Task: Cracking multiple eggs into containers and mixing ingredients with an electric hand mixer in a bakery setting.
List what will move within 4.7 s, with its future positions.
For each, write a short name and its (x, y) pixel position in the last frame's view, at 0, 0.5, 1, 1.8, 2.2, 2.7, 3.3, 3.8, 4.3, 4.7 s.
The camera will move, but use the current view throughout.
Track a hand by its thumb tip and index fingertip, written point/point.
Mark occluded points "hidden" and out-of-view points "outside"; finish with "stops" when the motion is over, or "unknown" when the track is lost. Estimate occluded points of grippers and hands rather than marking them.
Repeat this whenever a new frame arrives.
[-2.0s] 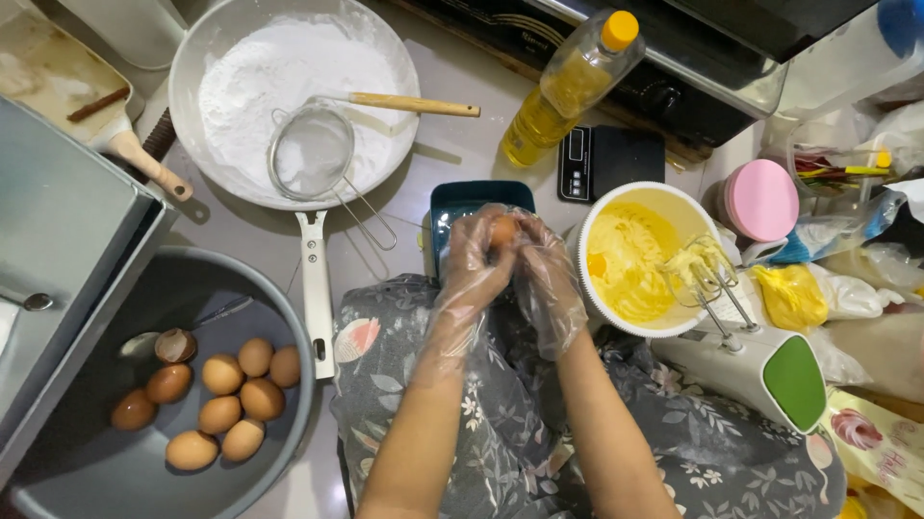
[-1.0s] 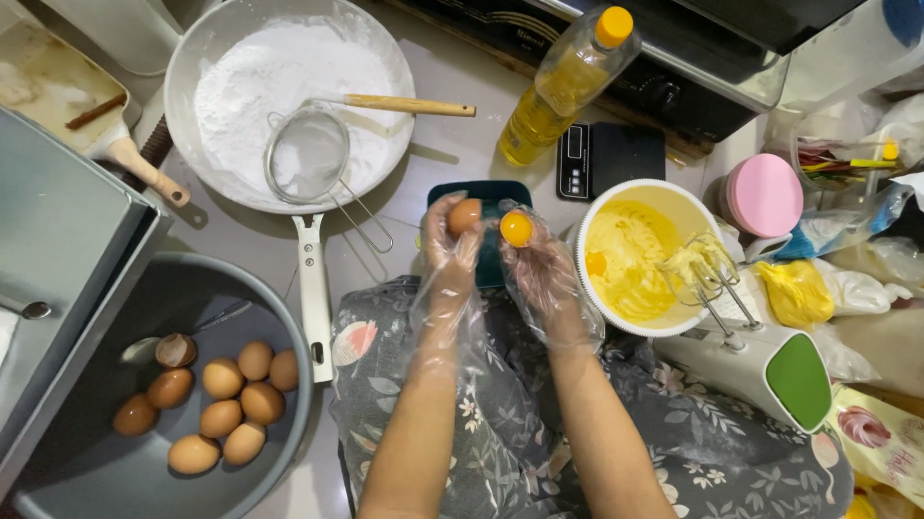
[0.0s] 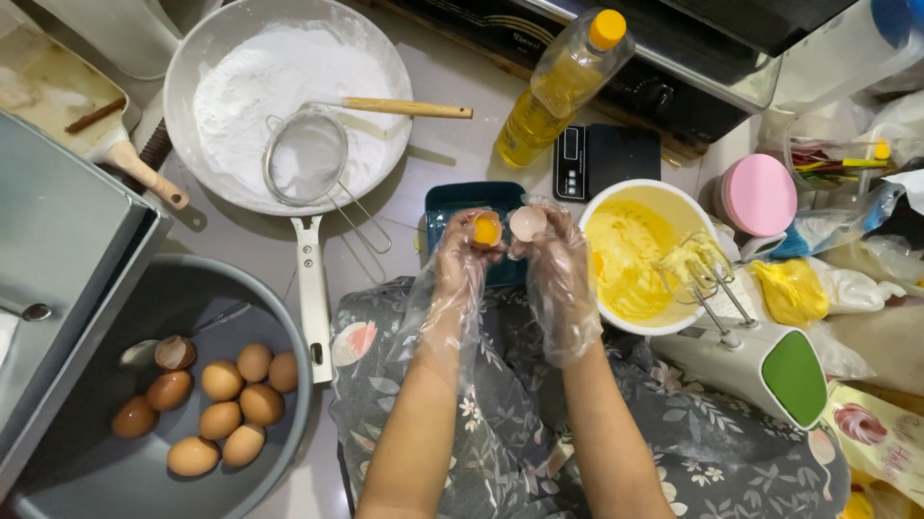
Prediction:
brown eggshell half: (485, 229) (474, 228) (465, 230) (600, 242) (535, 232) (394, 260) (242, 325) stops
brown eggshell half: (527, 223) (528, 227) (543, 222) (711, 246) (671, 247) (443, 257) (243, 318) (257, 346) (258, 342) (263, 339)
brown egg: (169, 391) (169, 391) (169, 391) (169, 391) (169, 391) (169, 391) (169, 391) (152, 404) (127, 422) (188, 374)
left hand: (469, 224)/(479, 211) (464, 225)/(467, 207) (453, 227)/(455, 210) (644, 270)/(653, 242) (554, 226)/(550, 219) (378, 292)/(365, 267) (161, 421)/(102, 409) (150, 408)/(143, 395) (118, 431)/(131, 418) (200, 383)/(206, 366)
right hand: (531, 234)/(535, 207) (534, 236)/(538, 204) (553, 235)/(558, 200) (747, 270)/(759, 228) (714, 273)/(719, 232) (443, 298)/(432, 247) (190, 390)/(197, 333) (204, 384)/(193, 344) (211, 375)/(205, 334) (205, 404)/(193, 357)

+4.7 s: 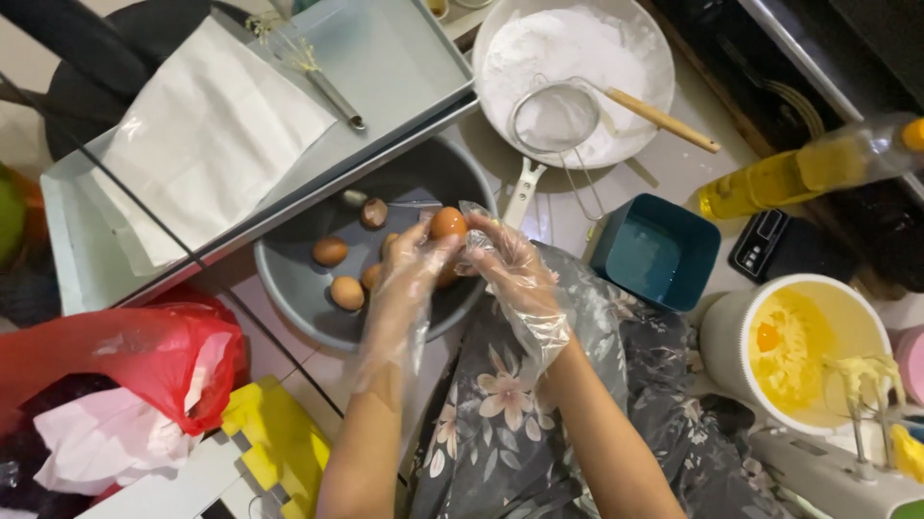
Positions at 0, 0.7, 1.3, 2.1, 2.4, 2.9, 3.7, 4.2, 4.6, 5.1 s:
brown egg: (448, 225) (796, 286) (763, 288) (705, 289) (768, 284) (754, 287) (717, 276) (714, 273) (709, 273) (704, 274)
teal square container: (655, 252) (661, 254) (697, 212) (704, 207) (677, 215) (693, 255) (685, 258) stops
left hand: (468, 234)/(452, 228) (669, 291)/(647, 290) (704, 240)/(687, 248) (681, 230)/(678, 227) (679, 288)/(677, 279) (711, 282)/(716, 275) (723, 288)/(726, 264) (722, 288)/(725, 268) (719, 285)/(726, 268) (719, 284)/(717, 275)
right hand: (464, 251)/(467, 214) (815, 302)/(804, 276) (787, 290)/(783, 277) (690, 285)/(699, 275) (793, 294)/(781, 273) (779, 286)/(771, 276) (711, 282)/(720, 261) (711, 275)/(706, 268) stops

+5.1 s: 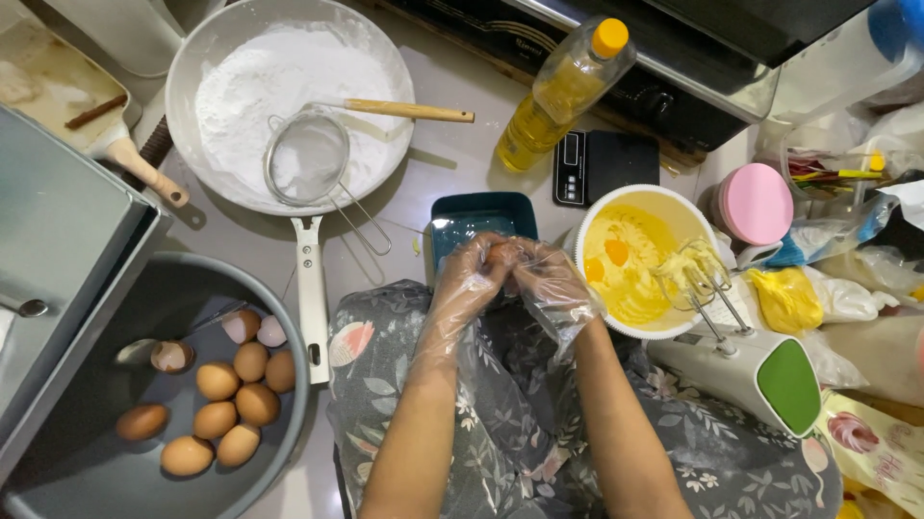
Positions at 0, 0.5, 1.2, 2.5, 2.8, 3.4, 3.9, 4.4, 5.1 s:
brown egg: (501, 254) (503, 254) (500, 254) (512, 245) (513, 246) (520, 246) (522, 250) (517, 250) (508, 257)
left hand: (515, 259)/(512, 248) (513, 262)/(516, 247) (503, 262)/(508, 243) (475, 245)/(475, 242) (471, 236)/(475, 239) (465, 240)/(468, 245) (470, 250)/(466, 246) (471, 248)/(468, 248) (342, 294)/(326, 293)
right hand: (502, 258)/(497, 244) (500, 256)/(496, 241) (495, 252)/(493, 237) (528, 247)/(514, 232) (528, 252)/(514, 233) (533, 251)/(521, 233) (534, 260)/(523, 243) (531, 256)/(519, 248) (522, 266)/(531, 266)

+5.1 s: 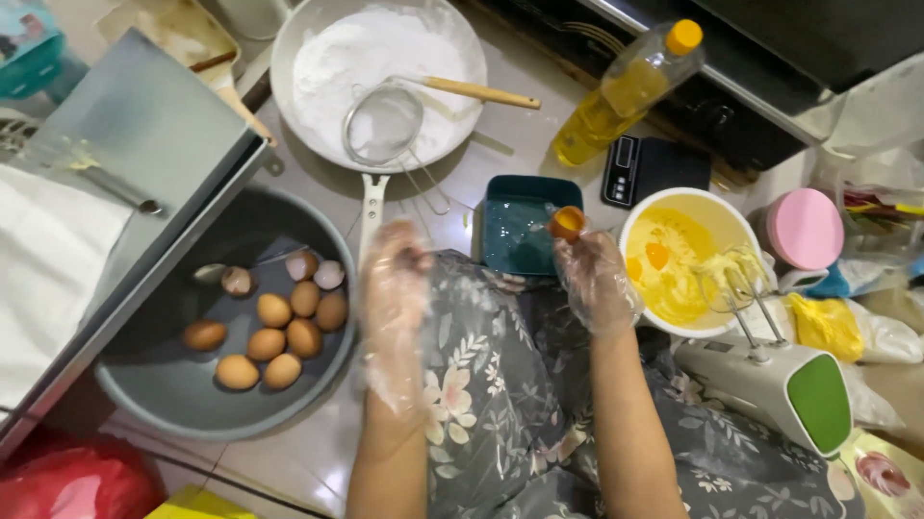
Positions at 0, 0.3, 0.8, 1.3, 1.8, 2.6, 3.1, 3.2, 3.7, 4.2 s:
brown egg: (566, 222) (556, 227) (572, 229) (582, 223) (576, 217) (563, 215) (590, 207) (583, 212) (561, 224) (572, 220)
left hand: (413, 231)/(399, 228) (286, 266)/(260, 272) (437, 228)/(386, 203) (561, 227)/(563, 216) (555, 224)/(559, 216) (534, 213)/(539, 213) (533, 209)/(542, 211) (532, 210)/(541, 211) (538, 216)/(541, 211) (538, 217)/(544, 192)
right hand: (577, 232)/(586, 233) (553, 251)/(566, 238) (568, 255)/(579, 243) (594, 235)/(586, 221) (577, 207)/(572, 206) (558, 207)/(567, 188) (585, 197)/(597, 187) (579, 200)/(585, 193) (546, 214)/(547, 213) (583, 231)/(580, 211)

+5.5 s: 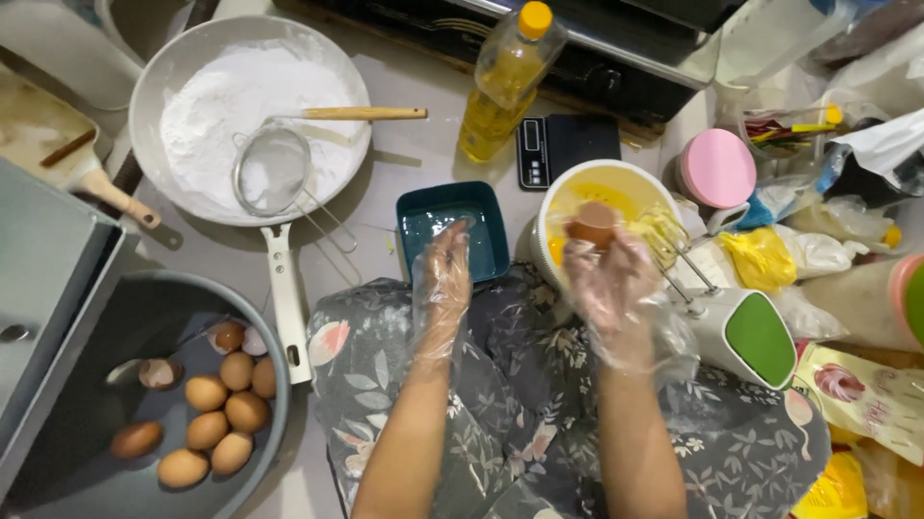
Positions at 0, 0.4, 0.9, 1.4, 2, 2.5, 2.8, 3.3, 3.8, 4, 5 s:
brown egg: (592, 223) (479, 220) (441, 212) (208, 317) (162, 318) stops
left hand: (459, 240)/(466, 227) (410, 237)/(422, 220) (318, 286)/(338, 257) (91, 460)/(96, 426) (104, 425)/(123, 394) (180, 494)/(178, 462) (146, 480)/(70, 487) (160, 382)/(152, 379) (124, 397)/(124, 391) (175, 407)/(150, 395) (433, 285)/(447, 292)
right hand: (611, 231)/(604, 220) (483, 224)/(474, 223) (428, 234)/(421, 219) (137, 374)/(155, 333) (154, 389)/(159, 366) (178, 335)/(185, 323) (119, 397)/(120, 360) (123, 434)/(118, 415) (205, 364)/(183, 334) (253, 310)/(251, 293) (510, 296)/(498, 298)

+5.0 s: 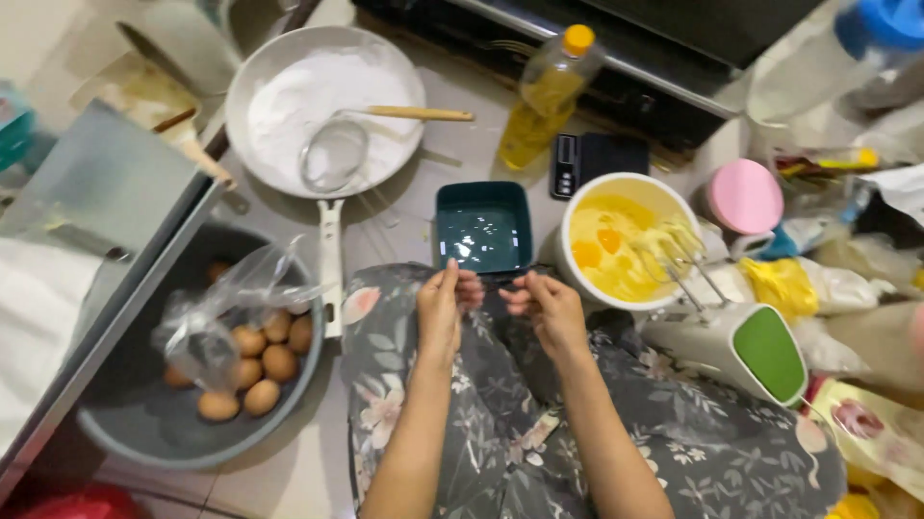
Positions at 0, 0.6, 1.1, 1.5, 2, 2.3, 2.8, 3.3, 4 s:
teal square container: (484, 228) (474, 195) (469, 177) stops
white mixing bowl of batter: (630, 241) (630, 241) (630, 241) (626, 242) (630, 240) (630, 243) (590, 251) (575, 249) (575, 249)
white and green hand mixer: (736, 347) (736, 347) (736, 347) (736, 347) (736, 345) (725, 333) (700, 328) (684, 339) (684, 339)
left hand: (457, 262)/(468, 273) (485, 237)/(467, 236) (532, 275)/(516, 253) (619, 306)/(578, 294) (622, 301)/(577, 288) (611, 301)/(564, 281) (555, 300)/(523, 269) (593, 350)/(584, 336) (670, 396)/(668, 403)
right hand: (525, 278)/(514, 280) (540, 302)/(538, 287) (579, 323)/(578, 312) (655, 371)/(689, 374) (691, 364)/(756, 394) (713, 360)/(765, 370) (698, 348)/(721, 335) (736, 370)/(748, 356) (736, 354)/(768, 376)

